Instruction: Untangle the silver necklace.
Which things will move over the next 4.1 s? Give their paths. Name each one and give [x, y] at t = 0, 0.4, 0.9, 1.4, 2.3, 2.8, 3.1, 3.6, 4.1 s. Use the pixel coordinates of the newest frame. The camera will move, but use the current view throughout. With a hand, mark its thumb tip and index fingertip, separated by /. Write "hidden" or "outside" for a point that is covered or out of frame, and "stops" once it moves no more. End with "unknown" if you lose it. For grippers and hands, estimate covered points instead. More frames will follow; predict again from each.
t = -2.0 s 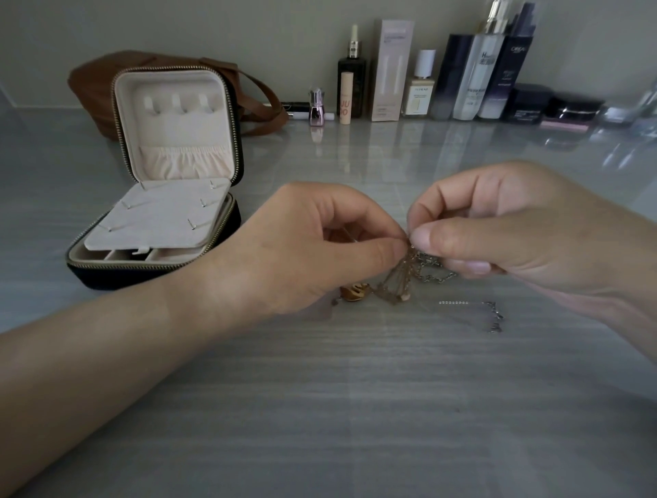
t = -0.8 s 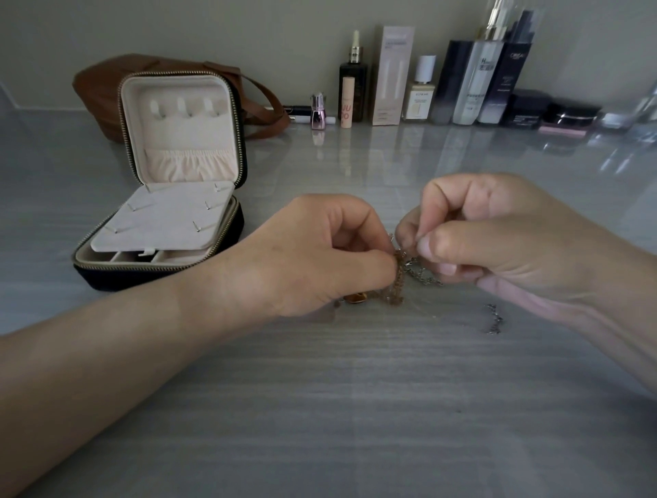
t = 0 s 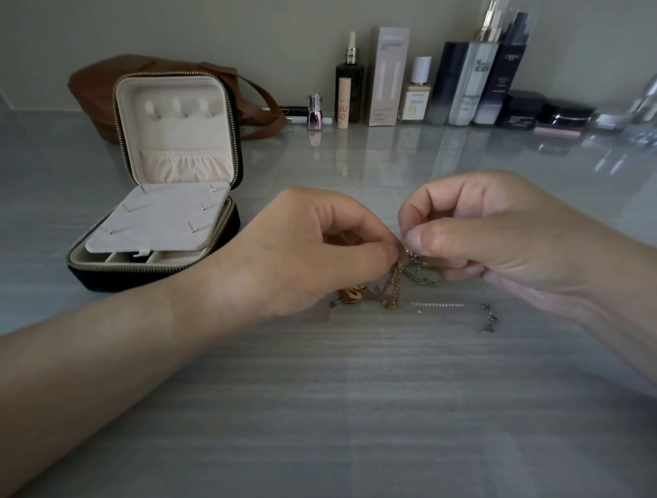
tangled thin silver and gold necklaces: [396, 271] [389, 268] [397, 270] [387, 271] [389, 249] [390, 246] [388, 248] [389, 258] [391, 264]
left hand: [417, 256]/[415, 253] [409, 251]/[405, 247] [424, 264]/[409, 251] [399, 247]/[401, 243] [369, 222]/[378, 227] [375, 230]/[377, 230] [378, 235]/[380, 235] [383, 249]/[383, 244] [395, 244]/[394, 239]
right hand: [409, 250]/[403, 253] [397, 262]/[398, 257] [414, 251]/[406, 252] [388, 277]/[372, 256] [411, 231]/[401, 255] [416, 217]/[402, 247] [410, 228]/[398, 253] [386, 250]/[372, 249] [381, 255]/[379, 278]

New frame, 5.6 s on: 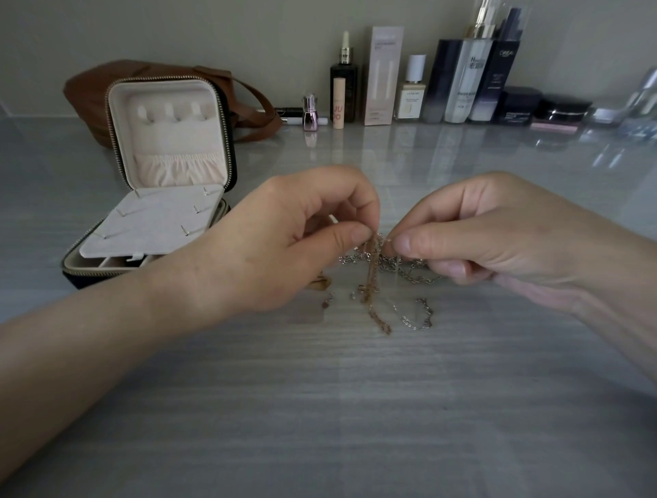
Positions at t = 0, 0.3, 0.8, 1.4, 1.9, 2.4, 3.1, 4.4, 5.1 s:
tangled thin silver and gold necklaces: [374, 267] [377, 267] [378, 256] [362, 239] [383, 247] [369, 242] [369, 247] [370, 228] [373, 223]
left hand: [373, 232]/[378, 230] [371, 231]/[380, 235] [375, 230]/[373, 227] [367, 215]/[363, 217] [397, 236]/[387, 241] [358, 234]/[376, 237] [403, 267]/[382, 247] [402, 251]/[387, 239] [355, 214]/[364, 204]
right hand: [399, 263]/[388, 266] [402, 249]/[388, 260] [400, 242]/[388, 255] [381, 245]/[407, 258] [413, 187]/[433, 213] [432, 181]/[427, 213] [437, 183]/[385, 213] [499, 166]/[406, 187] [516, 154]/[405, 172]

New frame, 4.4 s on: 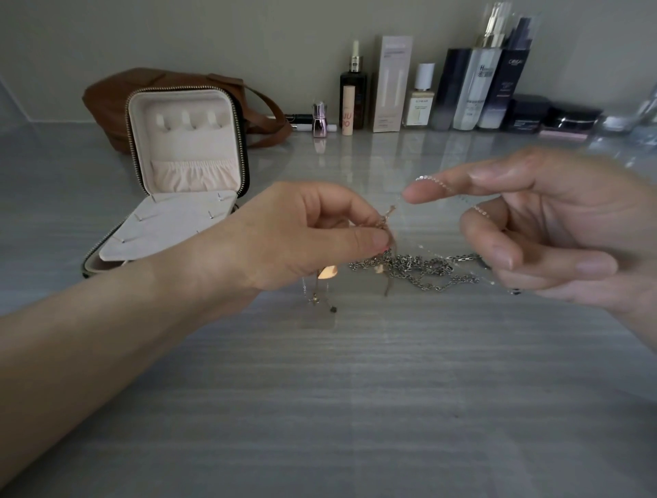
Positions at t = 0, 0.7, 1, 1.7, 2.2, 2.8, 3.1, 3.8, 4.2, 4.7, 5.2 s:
tangled thin silver and gold necklaces: [383, 236] [385, 231] [385, 227] [354, 213] [367, 212] [377, 235] [382, 252] [378, 278] [377, 263] [369, 221] [372, 218]
left hand: [413, 259]/[399, 247] [366, 222]/[376, 212] [395, 244]/[393, 225] [357, 218]/[351, 236] [358, 216]/[358, 236] [391, 231]/[387, 234] [386, 253]/[386, 261] [375, 281]/[375, 293] [376, 262]/[373, 273] [381, 213]/[377, 232] [384, 218]/[375, 233]
right hand: [512, 178]/[419, 197] [529, 168]/[418, 182] [523, 166]/[409, 181] [503, 178]/[396, 181] [465, 219]/[446, 227] [473, 236]/[489, 245] [464, 253]/[462, 275] [427, 281]/[442, 299] [384, 289]/[383, 288] [356, 272]/[355, 276] [352, 226]/[361, 239]

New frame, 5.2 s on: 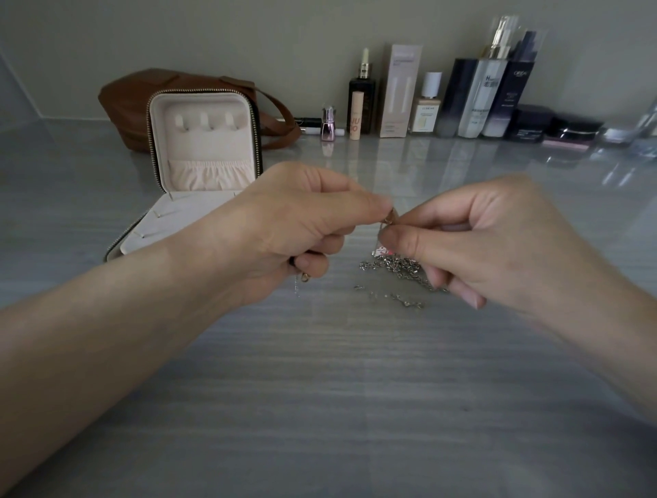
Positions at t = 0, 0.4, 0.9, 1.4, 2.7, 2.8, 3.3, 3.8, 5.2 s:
tangled thin silver and gold necklaces: [388, 220] [382, 222] [378, 220] [375, 221] [374, 240] [374, 240] [386, 236] stops
left hand: [400, 221]/[389, 234] [381, 221]/[378, 236] [374, 219]/[374, 237] [364, 225]/[361, 243] [375, 227]/[379, 237] [374, 226]/[377, 238] [373, 245]/[385, 242] [384, 245]/[388, 246] [381, 243]/[381, 242]
right hand: [369, 228]/[376, 240] [402, 221]/[396, 235] [453, 184]/[456, 197] [475, 163]/[515, 178] [416, 210]/[409, 213] [417, 207]/[409, 213] [430, 191]/[414, 198] [399, 216]/[397, 217] [416, 189]/[409, 187]

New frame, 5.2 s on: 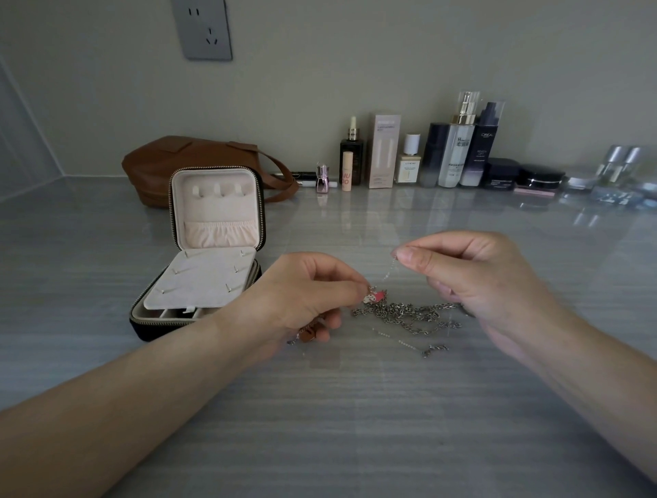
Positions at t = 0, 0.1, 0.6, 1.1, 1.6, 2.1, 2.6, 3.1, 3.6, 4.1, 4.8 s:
tangled thin silver and gold necklaces: [371, 291] [370, 291] [370, 287] [372, 287] [375, 288] [371, 294] [370, 284] [364, 291] [346, 284] [359, 274] [373, 273]
left hand: [368, 293]/[368, 293] [369, 293]/[367, 293] [366, 285]/[368, 288] [366, 283]/[368, 286] [364, 296]/[372, 291] [365, 281]/[373, 273] [362, 281]/[372, 279] [354, 275]/[372, 277] [338, 267]/[358, 272] [356, 251]/[382, 251] [367, 269]/[369, 275]
right hand: [393, 251]/[389, 247] [392, 253]/[386, 250] [401, 269]/[399, 272] [377, 292]/[378, 300] [377, 280]/[379, 286] [373, 292]/[375, 300] [372, 284]/[376, 293] [376, 285]/[378, 293] [373, 385]/[347, 371] [351, 309]/[359, 289] [376, 270]/[380, 280]

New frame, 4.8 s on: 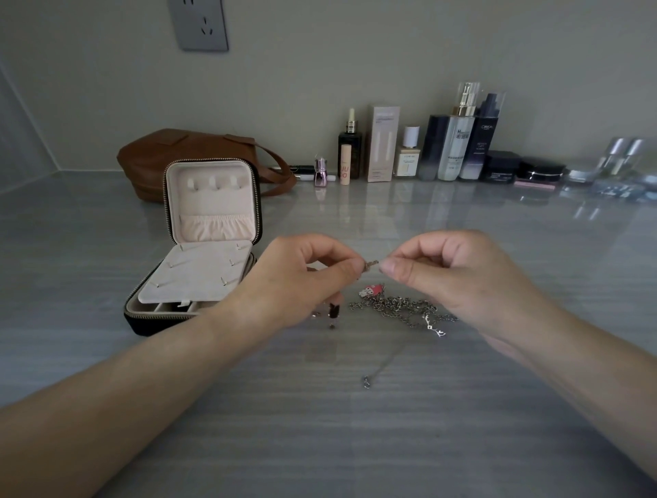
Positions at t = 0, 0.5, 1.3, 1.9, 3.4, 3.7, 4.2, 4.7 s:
left hand: [364, 262]/[366, 268] [362, 263]/[366, 264] [371, 263]/[375, 273] [378, 280]/[370, 273] [359, 262]/[363, 265] [360, 260]/[366, 266] [351, 242]/[360, 265] [356, 240]/[366, 268]
right hand: [373, 262]/[377, 272] [377, 261]/[381, 276] [376, 261]/[378, 267] [370, 267]/[372, 272] [375, 261]/[376, 274] [385, 251]/[384, 263] [373, 266]/[372, 275] [361, 314]/[352, 316]

